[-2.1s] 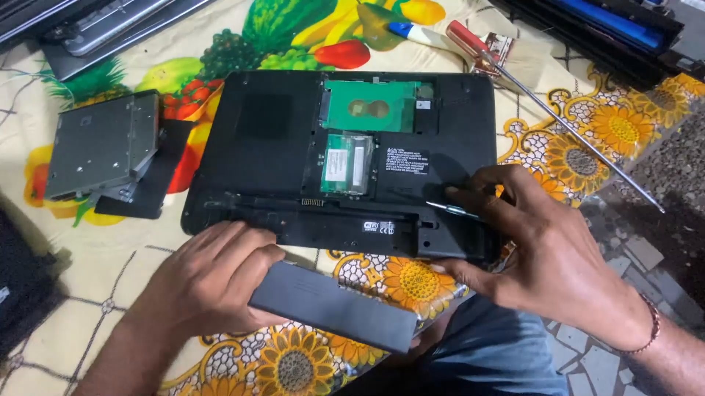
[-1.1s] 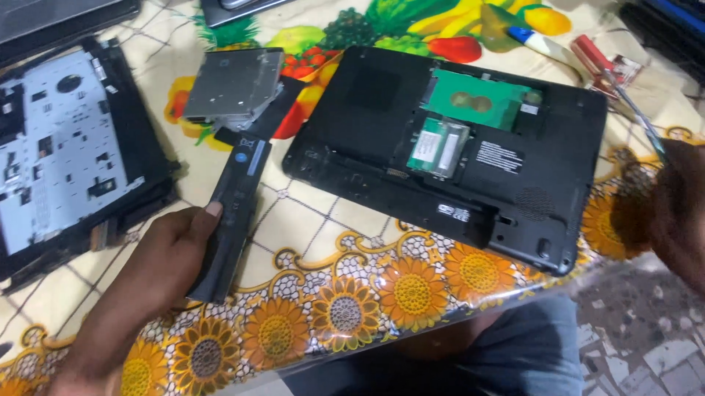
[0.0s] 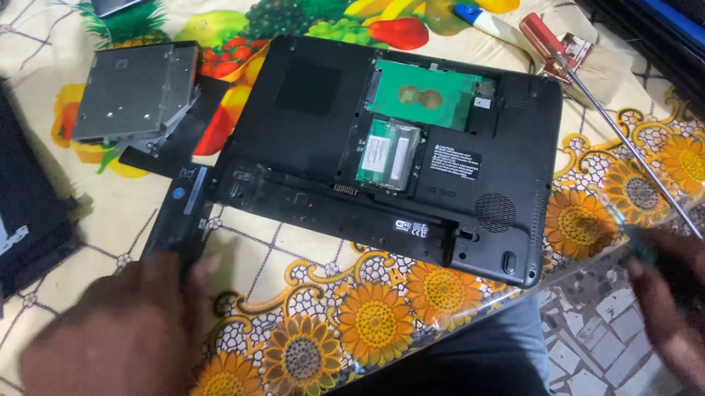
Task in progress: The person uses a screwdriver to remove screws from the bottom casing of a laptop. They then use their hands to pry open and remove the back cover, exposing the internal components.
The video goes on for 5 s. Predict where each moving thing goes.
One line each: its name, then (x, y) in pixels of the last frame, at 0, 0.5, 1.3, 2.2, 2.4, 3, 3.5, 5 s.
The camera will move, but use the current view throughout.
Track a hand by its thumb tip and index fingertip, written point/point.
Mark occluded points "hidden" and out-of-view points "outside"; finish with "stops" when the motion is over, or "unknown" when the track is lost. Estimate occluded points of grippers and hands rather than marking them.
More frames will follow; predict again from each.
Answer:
long black laptop battery: (174, 247) (164, 264) stops
small green-handled screwdriver: (632, 235) (601, 331) (547, 336) (548, 349) (545, 345) (548, 345) (549, 345) (561, 364)
left hand: (204, 255)/(160, 296) (411, 374)/(412, 363) (455, 274)/(493, 245) (468, 274)/(511, 248) (482, 278)/(520, 247) (476, 275)/(520, 249) (474, 275)/(520, 249) (489, 285)/(488, 226)
right hand: (634, 264)/(641, 230) (580, 340)/(577, 310) (551, 367)/(548, 322) (543, 364)/(547, 327) (544, 362)/(547, 327) (541, 357)/(551, 329) (539, 359)/(554, 326) (556, 377)/(562, 343)

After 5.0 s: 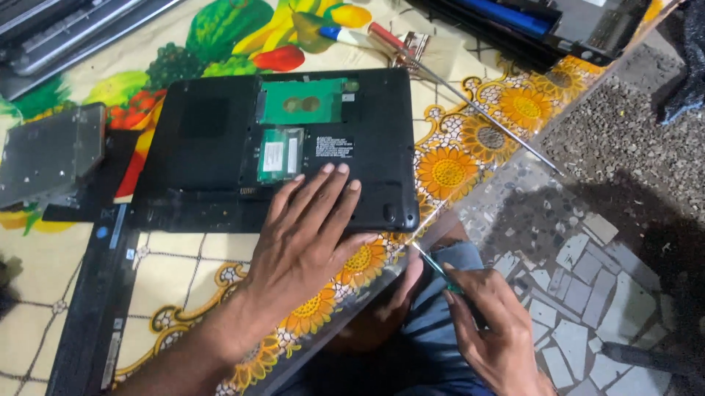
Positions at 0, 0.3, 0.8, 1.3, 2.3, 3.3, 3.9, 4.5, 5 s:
small green-handled screwdriver: (449, 283) (432, 273) (418, 280) (425, 266) (430, 251) (423, 264) (454, 274) (416, 282) (405, 268)
left hand: (376, 234)/(357, 185) (368, 240)/(355, 191) (325, 231)/(334, 210) (317, 230)/(336, 214) (339, 232)/(342, 215) (337, 237)/(338, 215) (336, 238)/(340, 214) (338, 232)/(339, 206) (337, 232)/(339, 206)
right hand: (449, 295)/(446, 266) (442, 295)/(432, 263) (417, 295)/(413, 262) (427, 291)/(425, 251) (427, 266)/(408, 246) (429, 270)/(428, 284) (450, 297)/(442, 286) (415, 299)/(412, 270) (404, 285)/(404, 264)

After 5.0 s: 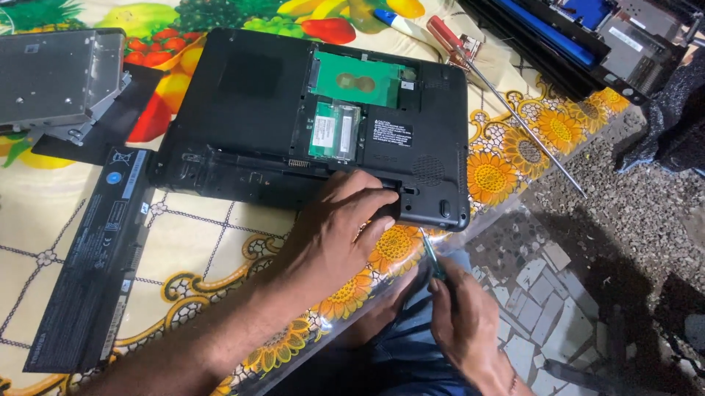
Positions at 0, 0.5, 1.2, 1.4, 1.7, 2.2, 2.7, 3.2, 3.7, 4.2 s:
small green-handled screwdriver: (437, 270) (429, 258) (517, 245) (504, 126) (407, 83) (334, 127) (346, 125) (462, 231) (431, 262) (423, 262)
left hand: (385, 223)/(393, 195) (385, 217)/(394, 188) (385, 216)/(390, 186) (380, 214)/(373, 197) (376, 209)/(368, 197) (376, 199)/(366, 192) (371, 205)/(360, 194) (277, 138)/(277, 101) (247, 116)/(217, 90) (248, 115)/(219, 90)
right hand: (434, 287)/(436, 265) (431, 278)/(433, 252) (530, 261)/(504, 236) (519, 132)/(520, 96) (412, 59)/(407, 32) (336, 124)/(265, 97) (334, 114)/(291, 90) (497, 244)/(477, 237) (445, 295)/(449, 272) (435, 293)/(433, 271)

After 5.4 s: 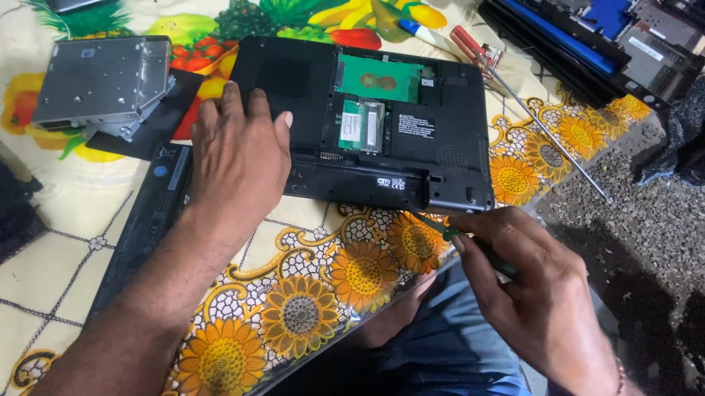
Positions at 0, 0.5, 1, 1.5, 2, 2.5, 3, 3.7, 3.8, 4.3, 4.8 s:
black laptop: (348, 124) (351, 124) (357, 121) (360, 122) (362, 121) (361, 122) (368, 118) (370, 118) (371, 118) (374, 118) (374, 124)
small green-handled screwdriver: (454, 234) (442, 248) (437, 238) (461, 220) (481, 232) (490, 212) (478, 264) (376, 234) (372, 232) (347, 222) (342, 209)
left hand: (285, 115)/(258, 92) (375, 208)/(370, 151) (384, 197)/(386, 147) (388, 196)/(393, 149) (392, 193)/(395, 145) (387, 186)/(395, 144) (401, 192)/(397, 144) (260, 130)/(240, 138) (261, 130)/(241, 137) (266, 134)/(247, 132) (250, 135)/(239, 139)
right hand: (461, 246)/(454, 227) (451, 282)/(443, 258) (441, 280)/(431, 250) (482, 247)/(459, 224) (483, 265)/(483, 247) (511, 251)/(491, 222) (490, 299)/(483, 281) (395, 283)/(382, 250) (392, 280)/(377, 248) (370, 274)/(344, 234) (367, 234)/(336, 207)

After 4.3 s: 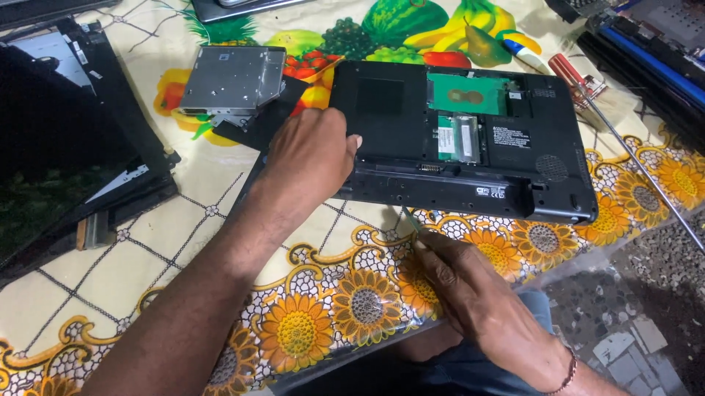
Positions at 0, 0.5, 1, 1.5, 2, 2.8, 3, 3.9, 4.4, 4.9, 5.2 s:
black laptop: (456, 140) (455, 146) (469, 151) (480, 165) (482, 163) (484, 164) (484, 166) (495, 174) stops
small green-handled screwdriver: (422, 234) (425, 221) (414, 261) (455, 291) (477, 275) (474, 277) (479, 278) (490, 324) (491, 324) (486, 319) (469, 309)
left hand: (356, 143)/(339, 140) (343, 143)/(332, 145) (364, 170)/(347, 173) (403, 206)/(381, 207) (414, 240)/(373, 222) (382, 287)/(390, 188) (384, 287)/(391, 192) (438, 320)/(452, 227) (434, 310)/(464, 258) (442, 297)/(465, 261) (442, 293)/(463, 258)
right hand: (437, 288)/(418, 245) (446, 248)/(419, 218) (428, 338)/(417, 277) (467, 342)/(459, 307) (514, 311)/(480, 289) (516, 309)/(485, 296) (526, 298)/(469, 273) (515, 374)/(503, 331) (513, 369)/(499, 327) (504, 366)/(495, 322) (492, 370)/(483, 320)

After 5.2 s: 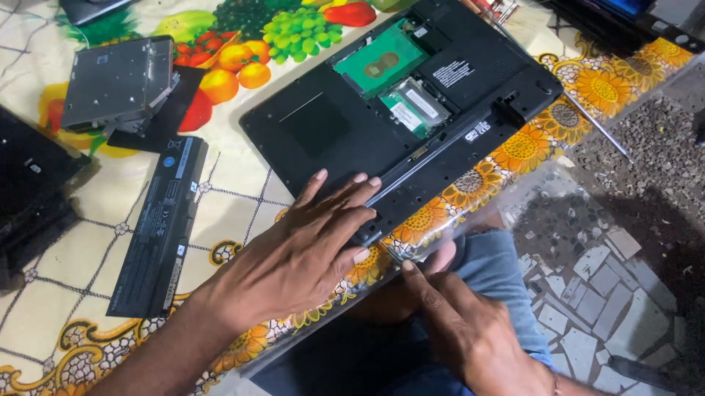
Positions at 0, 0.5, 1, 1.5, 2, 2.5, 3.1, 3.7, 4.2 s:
black laptop: (401, 118) (401, 118) (401, 118) (401, 118) (401, 118) (401, 118) (401, 118) (413, 114) (418, 118)
small green-handled screwdriver: (401, 261) (405, 257) (417, 282) (391, 279) (381, 274) (375, 268) (369, 266) (379, 267) (573, 160)
left hand: (361, 253)/(377, 213) (350, 273)/(364, 224) (354, 276)/(377, 218) (368, 250)/(382, 224) (390, 227)/(380, 228) (391, 218)/(375, 223) (387, 216)/(371, 221) (298, 92)/(279, 84) (327, 102)/(286, 96)
right hand: (432, 314)/(413, 269) (453, 284)/(411, 280) (450, 341)/(424, 290) (420, 323)/(403, 282) (418, 324)/(388, 278) (437, 331)/(464, 364) (421, 317)/(373, 264) (409, 306)/(376, 274) (540, 180)/(536, 186)

